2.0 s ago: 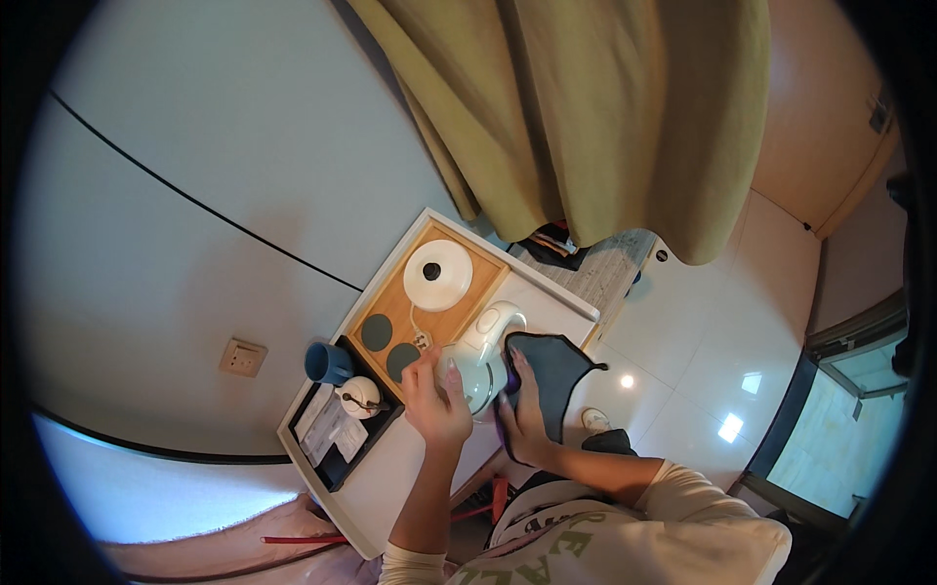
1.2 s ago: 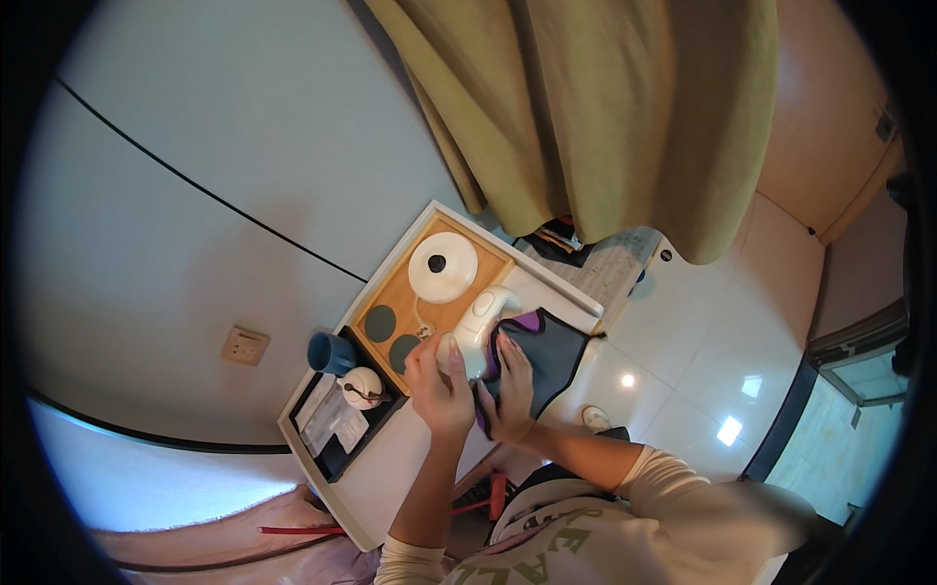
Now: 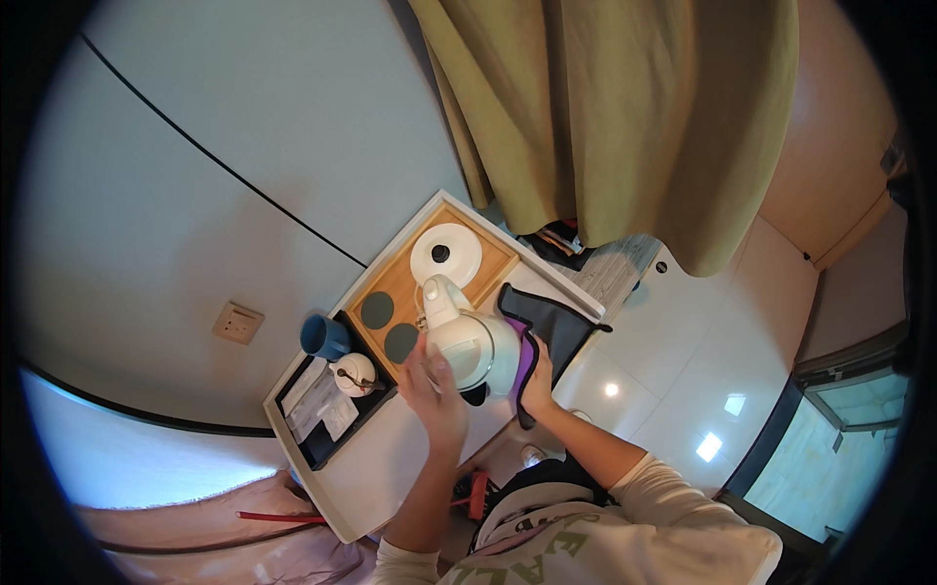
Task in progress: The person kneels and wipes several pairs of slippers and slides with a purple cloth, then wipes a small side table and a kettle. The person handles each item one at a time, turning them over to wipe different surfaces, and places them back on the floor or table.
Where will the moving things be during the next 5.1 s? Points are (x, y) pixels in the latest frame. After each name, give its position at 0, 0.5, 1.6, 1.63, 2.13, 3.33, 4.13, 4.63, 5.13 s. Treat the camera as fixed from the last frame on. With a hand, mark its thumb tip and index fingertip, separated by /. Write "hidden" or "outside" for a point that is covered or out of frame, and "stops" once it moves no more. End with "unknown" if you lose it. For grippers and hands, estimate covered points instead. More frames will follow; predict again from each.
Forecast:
white electric kettle: (476, 351) (477, 359) (454, 421) (443, 426) (328, 498) stops
purple and grey cloth: (539, 336) (539, 336) (509, 383) (504, 387) (447, 468) (538, 278) (498, 286) (453, 287) (415, 340)
round white kettle base with cord: (445, 254) (445, 254) (445, 254) (445, 254) (445, 254) (445, 254) (437, 253) (414, 304) (398, 379)
left hand: (436, 355)/(426, 338) (444, 373)/(426, 354) (428, 473)/(419, 473) (418, 477)/(411, 478) (340, 516)/(343, 517) (435, 290)/(408, 294) (425, 264)/(448, 262) (374, 335)/(396, 306) (337, 419)/(374, 378)
right hand: (516, 354)/(523, 327) (525, 354)/(534, 333) (484, 373)/(467, 385) (474, 384)/(458, 396) (431, 451)/(426, 462) (547, 269)/(533, 257) (450, 283)/(473, 252) (423, 312)/(442, 250) (419, 369)/(402, 338)

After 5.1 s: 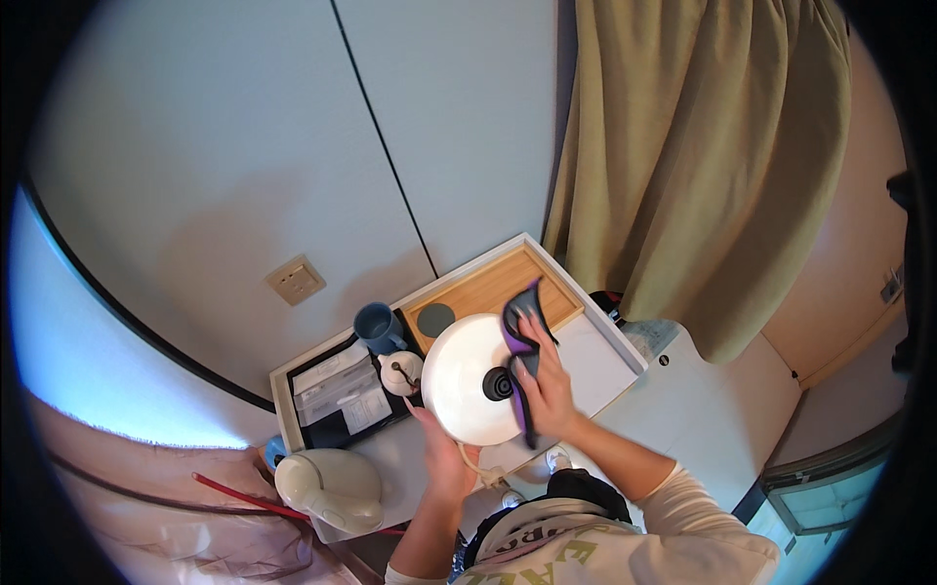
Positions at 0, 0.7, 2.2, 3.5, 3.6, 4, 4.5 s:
purple and grey cloth: (526, 344) (509, 371) (518, 425) (516, 341) (517, 341) (515, 331) (487, 355)
round white kettle base with cord: (480, 380) (507, 410) (443, 451) (432, 452) stops
round dark green coaster: (454, 357) (454, 357) (454, 357) (454, 364) (456, 364) (475, 335) hidden
left hand: (411, 403)/(450, 375) (468, 427)/(470, 403) (407, 449)/(417, 470) (451, 371)/(431, 351) (453, 369)/(437, 351) (465, 328)/(474, 331) (475, 381)/(491, 371)
right hand: (519, 371)/(513, 339) (472, 349)/(479, 347) (530, 389)/(507, 394) (480, 368)/(476, 360) (479, 368)/(475, 360) (486, 340)/(476, 332) (471, 353)/(475, 328)

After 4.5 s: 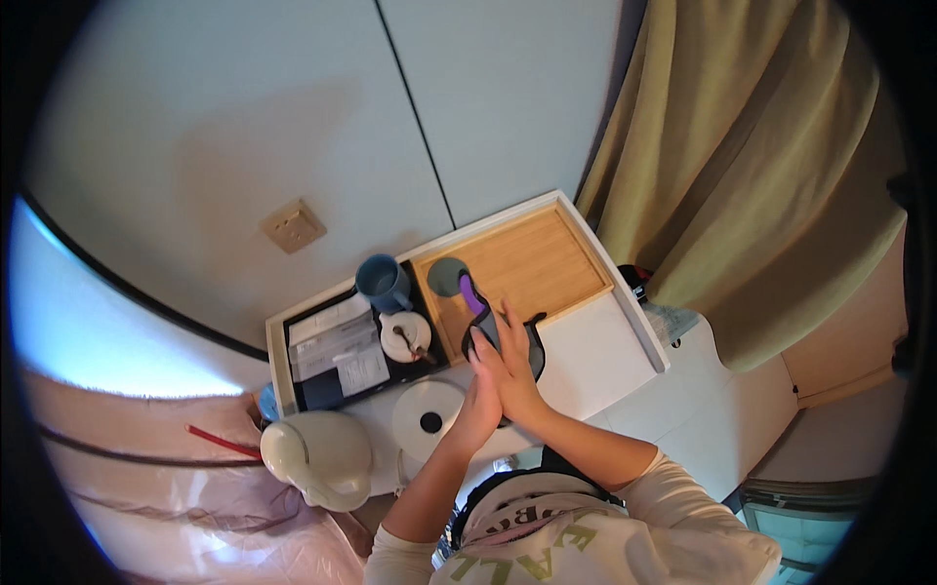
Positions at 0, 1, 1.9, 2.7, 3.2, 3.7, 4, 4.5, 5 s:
purple and grey cloth: (501, 333) (485, 442) (555, 371) (493, 289) (500, 292) (485, 309) (463, 343) (499, 352) (506, 422)
round dark green coaster: (447, 276) (447, 276) (447, 276) (445, 276) (466, 262) (471, 316) (476, 358) (485, 445) (481, 483)
left hand: (484, 365)/(503, 349) (471, 419)/(445, 391) (460, 374)/(430, 357) (453, 280)/(455, 280) (455, 275)/(464, 266) (433, 341)/(462, 317) (432, 380)/(453, 351) (459, 426)/(474, 413) (512, 463)/(447, 408)
right hand: (483, 330)/(492, 299) (487, 429)/(459, 431) (601, 355)/(574, 341) (473, 268)/(469, 265) (479, 296)/(472, 280) (465, 355)/(465, 309) (450, 374)/(458, 326) (540, 347)/(505, 343) (480, 463)/(472, 417)

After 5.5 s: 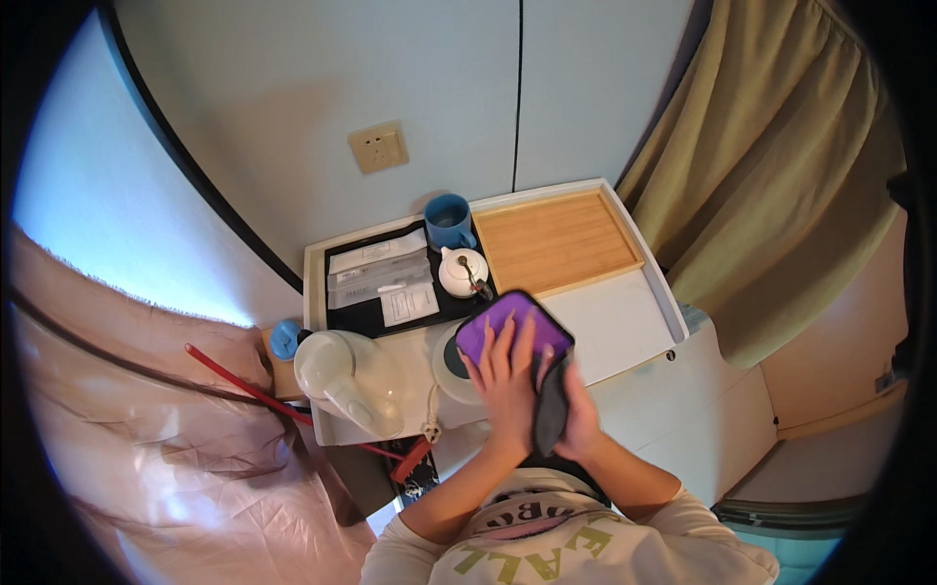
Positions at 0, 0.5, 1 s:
purple and grey cloth: (520, 351) (568, 396) (574, 389)
round dark green coaster: (527, 373) (496, 372) (468, 353)
left hand: (546, 358)/(526, 325) (479, 362)/(473, 376) (460, 352)/(433, 359)
right hand: (569, 358)/(531, 341) (606, 354)/(588, 378) (605, 346)/(594, 338)

